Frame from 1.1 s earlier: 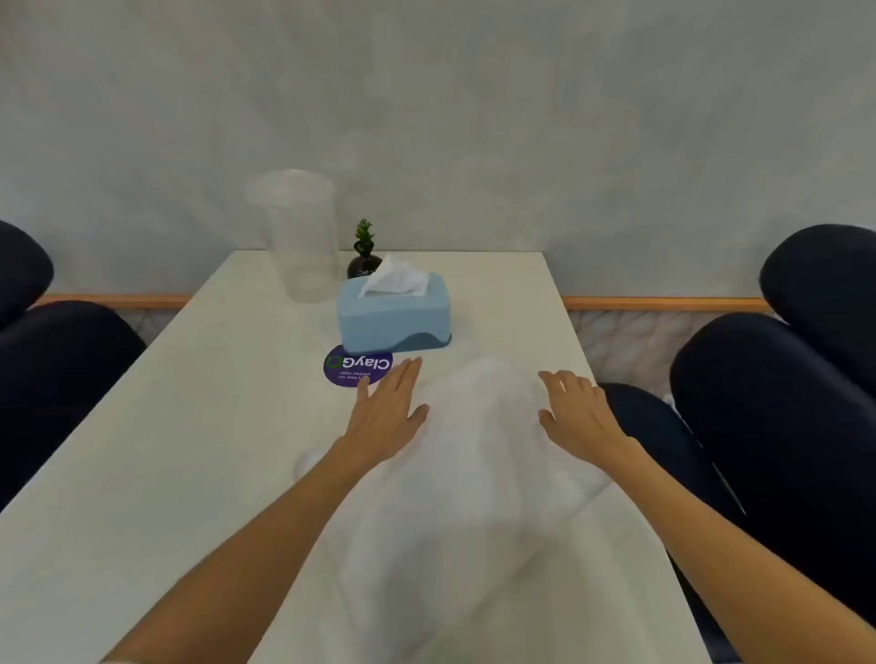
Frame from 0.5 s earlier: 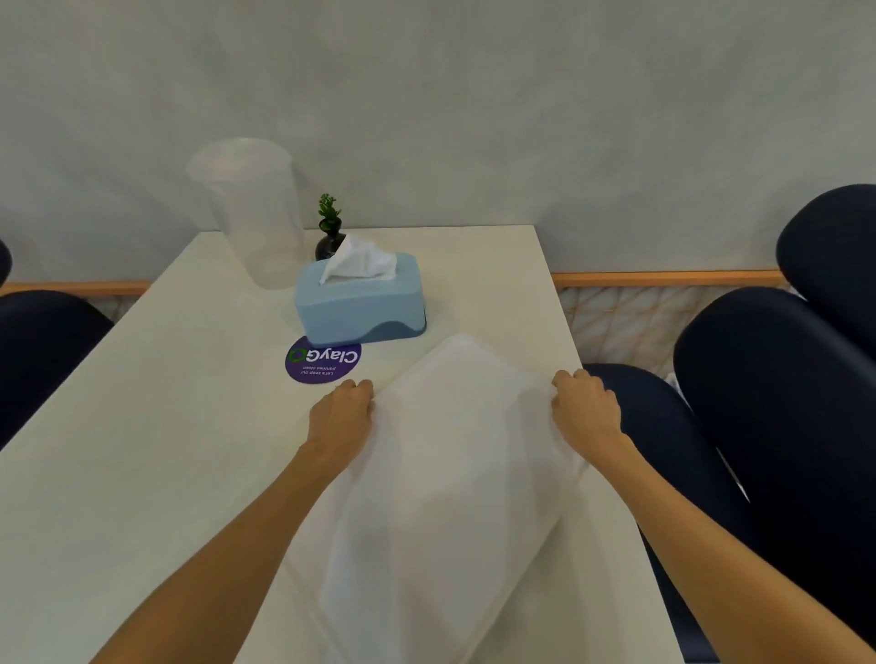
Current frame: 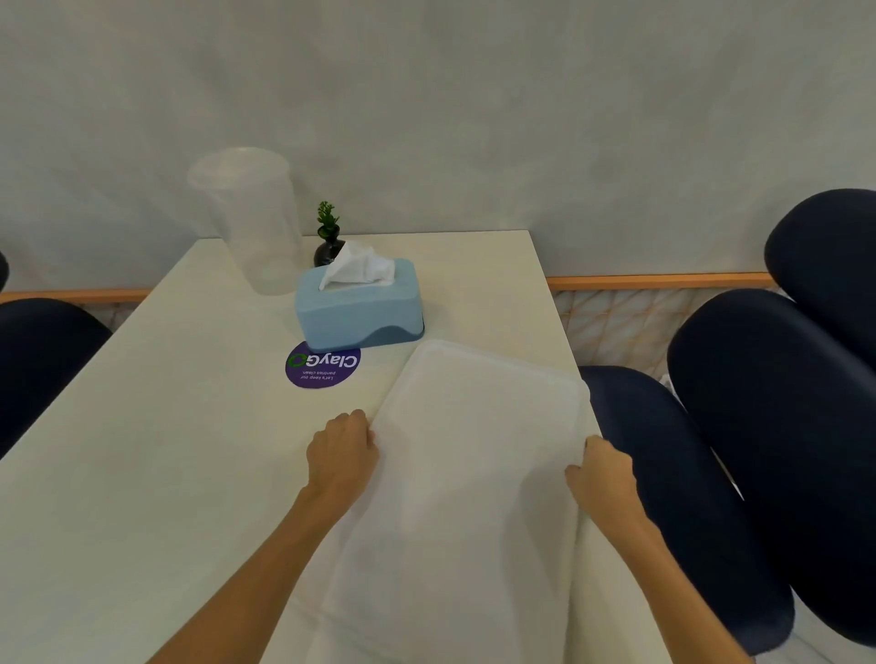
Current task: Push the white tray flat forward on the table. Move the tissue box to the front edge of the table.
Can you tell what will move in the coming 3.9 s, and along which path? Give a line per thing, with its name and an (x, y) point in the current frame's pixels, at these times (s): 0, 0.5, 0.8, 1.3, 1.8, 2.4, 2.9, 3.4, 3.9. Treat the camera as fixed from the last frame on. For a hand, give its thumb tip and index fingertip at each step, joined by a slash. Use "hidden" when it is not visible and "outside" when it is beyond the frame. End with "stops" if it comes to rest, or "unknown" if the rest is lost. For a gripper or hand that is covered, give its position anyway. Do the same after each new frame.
white tray: (458, 493) (487, 468) (485, 470) (484, 470) (492, 455) stops
light blue tissue box: (359, 304) (359, 304) (359, 304) (359, 304) (359, 304) (361, 304) (392, 281) (468, 268) (475, 239)
left hand: (364, 426)/(358, 433) (383, 442)/(375, 444) (385, 438)/(377, 440) (379, 433)/(373, 435) (285, 328)/(289, 330) (294, 288)/(312, 311) (333, 263)/(346, 267) (427, 243)/(428, 257) (440, 222)/(437, 234)
right hand: (579, 467)/(581, 468) (578, 409)/(576, 405) (578, 412)/(579, 405) (559, 380)/(566, 363) (416, 299)/(432, 291) (392, 274)/(406, 292) (426, 255)/(438, 272) (506, 247)/(511, 262) (507, 218)/(512, 234)

